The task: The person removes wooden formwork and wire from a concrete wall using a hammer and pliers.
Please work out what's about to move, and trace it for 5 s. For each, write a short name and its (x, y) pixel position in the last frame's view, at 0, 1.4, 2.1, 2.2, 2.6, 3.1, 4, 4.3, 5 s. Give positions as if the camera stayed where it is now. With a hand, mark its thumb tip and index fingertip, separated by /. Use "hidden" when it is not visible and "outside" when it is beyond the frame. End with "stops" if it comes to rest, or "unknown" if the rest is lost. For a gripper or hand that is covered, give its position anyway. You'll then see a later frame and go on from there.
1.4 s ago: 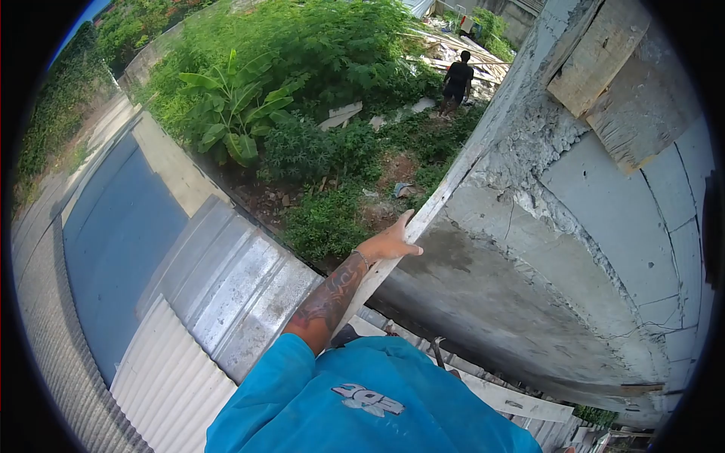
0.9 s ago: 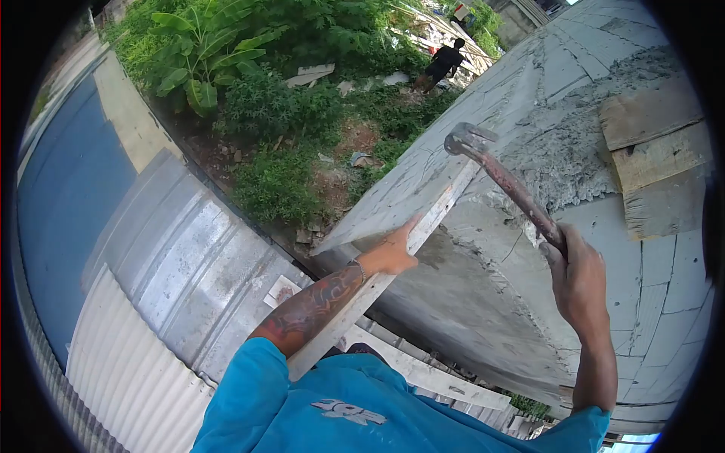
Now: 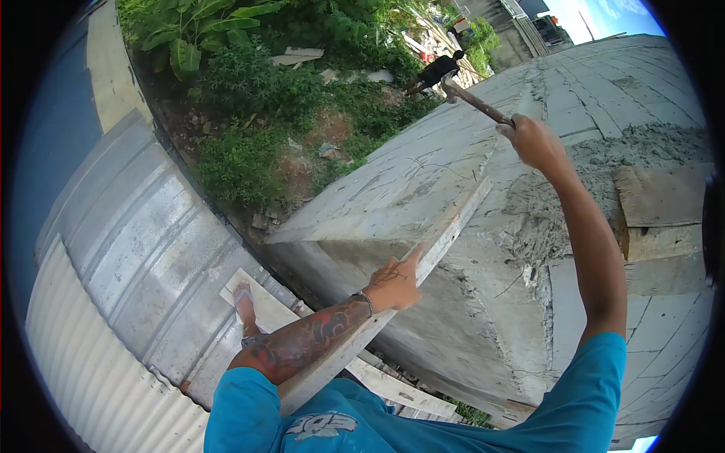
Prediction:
long pale wooden batten: (406, 285) (417, 271) (426, 274) (429, 269) (442, 251) (419, 280) (384, 294) (381, 291) (398, 283)
claw hammer: (481, 106) (596, 318) (599, 306) (600, 306) (601, 306) (595, 305) stops
left hand: (411, 295)/(416, 244) (420, 295)/(425, 246) (437, 297)/(434, 248) (441, 285)/(428, 241) (464, 248)/(458, 219) (453, 256)/(433, 236) (330, 378)/(309, 372) (330, 376)/(307, 370) (360, 356)/(339, 347)
right hand: (502, 132)/(518, 136) (593, 310)/(589, 313) (597, 295)/(589, 300) (597, 296)/(589, 302) (595, 294)/(588, 300) (592, 290)/(583, 298) stops

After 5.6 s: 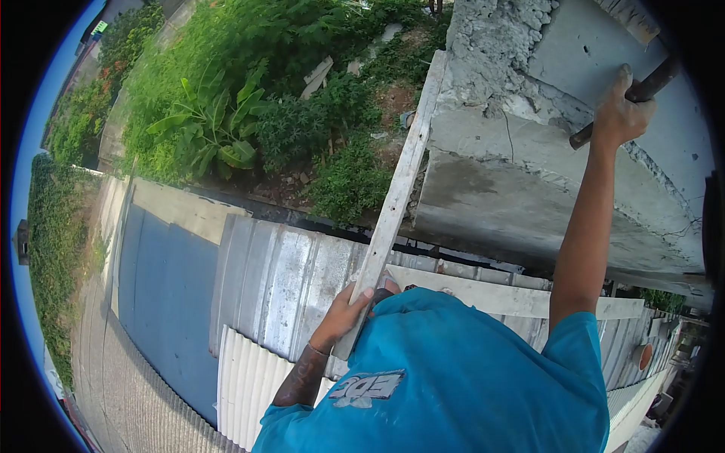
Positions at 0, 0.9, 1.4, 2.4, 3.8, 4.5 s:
long pale wooden batten: (392, 213) (385, 220) (366, 233) stops
claw hammer: (646, 88) (685, 157) (356, 48) (378, 50) (313, 29) (370, 49)
left hand: (370, 290)/(373, 290) (376, 316)/(359, 264) (363, 316)/(352, 266) stops
right hand: (619, 65)/(629, 88) (659, 166)/(666, 138) (372, 46)/(383, 33) (384, 46)/(399, 25) (328, 28)/(346, 8) (380, 40)/(395, 19)

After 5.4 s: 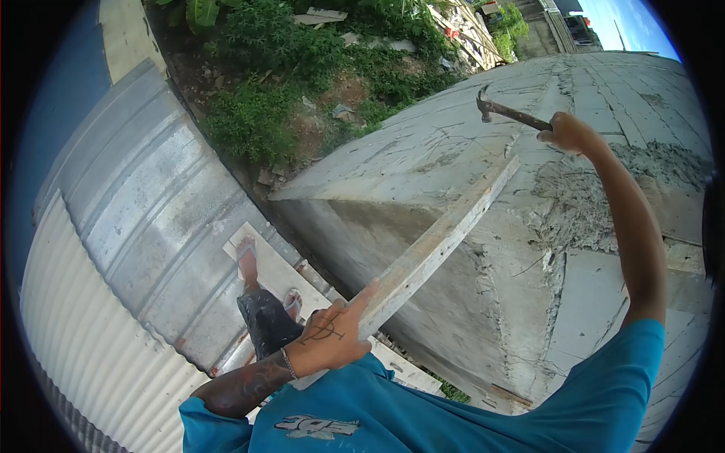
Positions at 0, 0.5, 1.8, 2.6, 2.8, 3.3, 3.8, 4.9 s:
long pale wooden batten: (421, 260) (423, 260) (443, 246) (434, 259) (420, 253) (416, 247) hidden (452, 241)
claw hammer: (518, 116) (544, 72) (580, 306) (395, 341) (398, 345) (398, 347) (375, 365) (386, 390)
left hand: (359, 348)/(365, 284) (364, 344)/(369, 281) (423, 306)/(418, 260) (434, 311)/(425, 272) (415, 304)/(410, 265) (439, 280)/(425, 248) (547, 274)/(566, 266) (556, 261)/(553, 247)
right hand: (540, 138)/(556, 135) (557, 94)/(574, 109) (554, 312)/(548, 316) (384, 343)/(376, 350) (387, 346)/(379, 351) (386, 354)/(378, 360) (365, 369)/(359, 375) (380, 393)/(368, 398)

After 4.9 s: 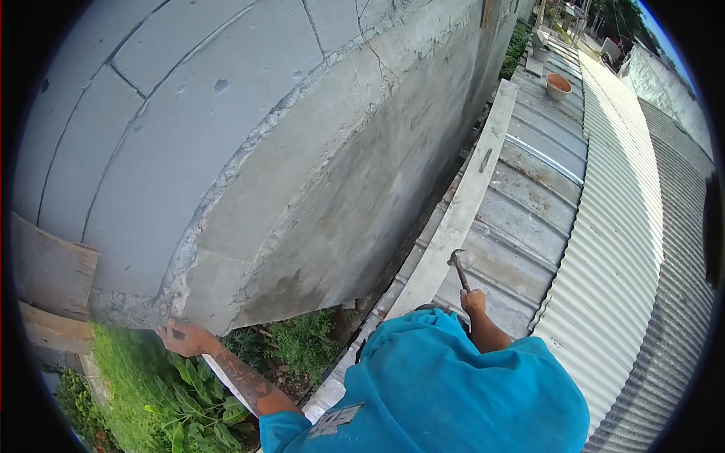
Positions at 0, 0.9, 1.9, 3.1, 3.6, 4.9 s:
claw hammer: (462, 275) (485, 307) hidden (507, 173) (502, 183) (499, 190)
left hand: (170, 319)/(169, 324) (187, 290)/(173, 286) (283, 100)/(253, 102) (380, 110)/(356, 105) (386, 117)/(369, 110) (373, 113)/(358, 116)
right hand: (462, 290)/(471, 298) (483, 318)/(486, 329) unknown

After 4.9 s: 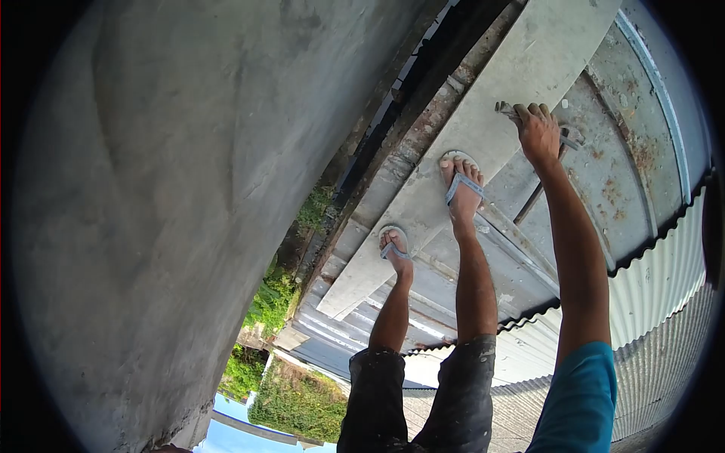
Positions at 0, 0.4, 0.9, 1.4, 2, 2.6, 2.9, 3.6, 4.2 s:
metal pincer pliers: (523, 118) (476, 212) (367, 403) outside outside outside outside outside outside
thin rusty tie wire: hidden hidden hidden hidden hidden hidden outside (206, 447) (222, 449)
left hand: (148, 437)/(150, 439) (146, 442)/(151, 438) (148, 442)/outside outside outside unknown
right hand: (522, 117)/(518, 109) (485, 207)/(486, 205) (381, 387)/(378, 386) outside outside outside outside outside outside

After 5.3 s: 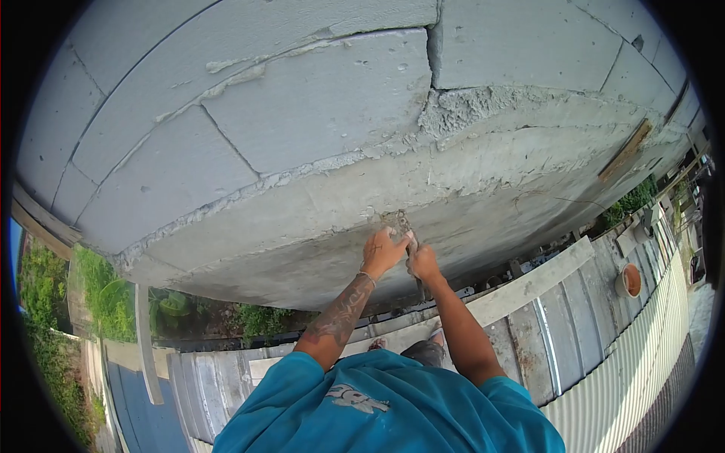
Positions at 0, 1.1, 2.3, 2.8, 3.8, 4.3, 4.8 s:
left hand: (406, 236)/(393, 233) (413, 216)/(412, 234) (411, 228)/(403, 234) (399, 227)/(396, 235) (405, 228)/(404, 236) (415, 216)/(412, 230) (412, 216)/(414, 234)
right hand: (410, 244)/(411, 257) (417, 266)/(423, 273) (416, 257)/(422, 257) (415, 260)/(417, 266) (411, 258)/(419, 263) (421, 251)/(413, 275) (420, 264)/(422, 264)

